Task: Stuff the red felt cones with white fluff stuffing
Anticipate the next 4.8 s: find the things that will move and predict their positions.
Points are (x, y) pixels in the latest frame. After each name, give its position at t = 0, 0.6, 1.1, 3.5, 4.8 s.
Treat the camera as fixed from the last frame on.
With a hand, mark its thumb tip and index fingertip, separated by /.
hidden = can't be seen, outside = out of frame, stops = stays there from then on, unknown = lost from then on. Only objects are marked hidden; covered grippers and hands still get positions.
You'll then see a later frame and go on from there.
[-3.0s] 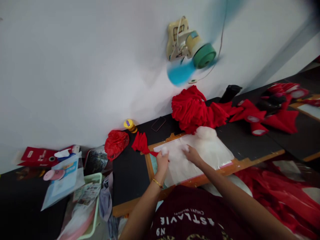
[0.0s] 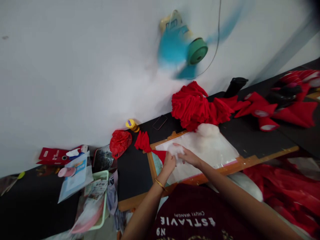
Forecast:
wad of white fluff stuffing: (175, 151) (177, 153) (173, 156) (180, 162) (181, 162)
right hand: (178, 155)/(174, 146) (179, 152)/(177, 151) (179, 153)/(178, 154) (182, 165)/(179, 162) (180, 160)/(181, 160)

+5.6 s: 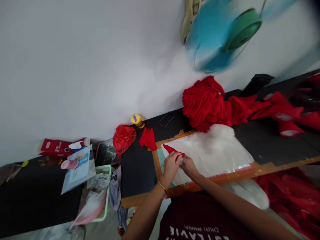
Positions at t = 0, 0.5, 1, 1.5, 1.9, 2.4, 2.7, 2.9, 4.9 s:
red felt cone: (173, 151) (164, 147) (168, 147) (173, 147) (172, 144) (176, 148) (169, 152) (172, 154) (171, 163)
wad of white fluff stuffing: (182, 162) (173, 157) (169, 155) (182, 147) hidden hidden hidden hidden hidden
left hand: (180, 155)/(183, 155) (161, 144)/(158, 138) unknown
right hand: (180, 162)/(176, 160) (174, 156)/(167, 151) (171, 158)/(170, 149) (182, 148)/(180, 146) (176, 149)/(171, 148) (177, 152)/(173, 147) (171, 155)/(166, 152) (173, 153)/(165, 149) (166, 165)/(158, 156)

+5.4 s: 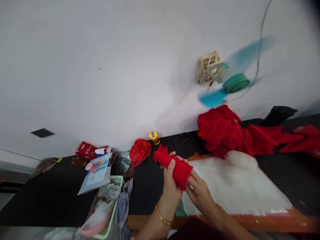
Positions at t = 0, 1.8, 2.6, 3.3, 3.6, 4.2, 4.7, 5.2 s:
red felt cone: (178, 169) (185, 181) (178, 168) (183, 171) (182, 173) (182, 170) (181, 166) (184, 169)
wad of white fluff stuffing: hidden hidden hidden hidden (191, 180) (187, 178) (186, 173) (189, 173)
left hand: (173, 160)/(174, 155) (182, 169)/(183, 168) (175, 160)/(178, 158) (180, 164)/(184, 163) (181, 166)/(182, 166) (181, 163)/(182, 164) (179, 171)/(179, 166) (182, 174)/(184, 168)

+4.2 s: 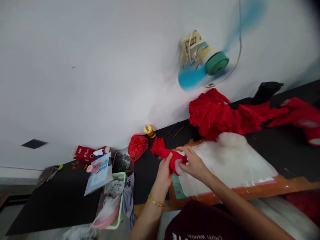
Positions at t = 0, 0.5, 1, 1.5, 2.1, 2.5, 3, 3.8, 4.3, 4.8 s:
red felt cone: (174, 159) (174, 155) (176, 157) (177, 158) (183, 160) (182, 156) (184, 153) (180, 157) stops
wad of white fluff stuffing: (179, 166) (178, 161) (182, 161) (177, 162) (187, 169) (187, 167) (187, 165) (182, 166) hidden hidden
left hand: (172, 153)/(174, 153) (172, 160)/(171, 155) (175, 162)/(176, 157) (173, 162)/(173, 156) (182, 164)/(180, 156) (180, 156)/(180, 151) (180, 161)/(179, 150) (173, 162)/(176, 154) (182, 165)/(177, 153) (178, 164)/(177, 154)
right hand: (182, 161)/(177, 151) (181, 155)/(175, 152) (185, 159)/(180, 153) (185, 160)/(180, 156) (185, 160)/(181, 157) (186, 161)/(185, 155) (192, 159)/(189, 151) (188, 163)/(182, 153) (186, 164)/(181, 150) (187, 163)/(183, 154)

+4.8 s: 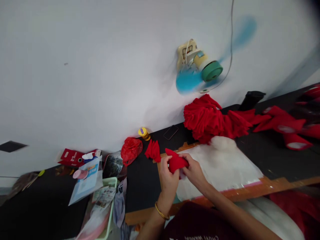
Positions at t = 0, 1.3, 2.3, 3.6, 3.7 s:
red felt cone: (176, 162) (178, 157) (171, 154) (168, 162) (169, 162)
wad of white fluff stuffing: hidden hidden (175, 158) (175, 166) (176, 165)
left hand: (174, 168)/(173, 158) (177, 166)/(168, 153) (168, 158)/(165, 153) (165, 157)/(170, 155) (165, 157)/(171, 155)
right hand: (183, 167)/(178, 158) (185, 162)/(182, 161) (177, 162)/(175, 162) (183, 170)/(179, 163) (183, 173)/(176, 167)

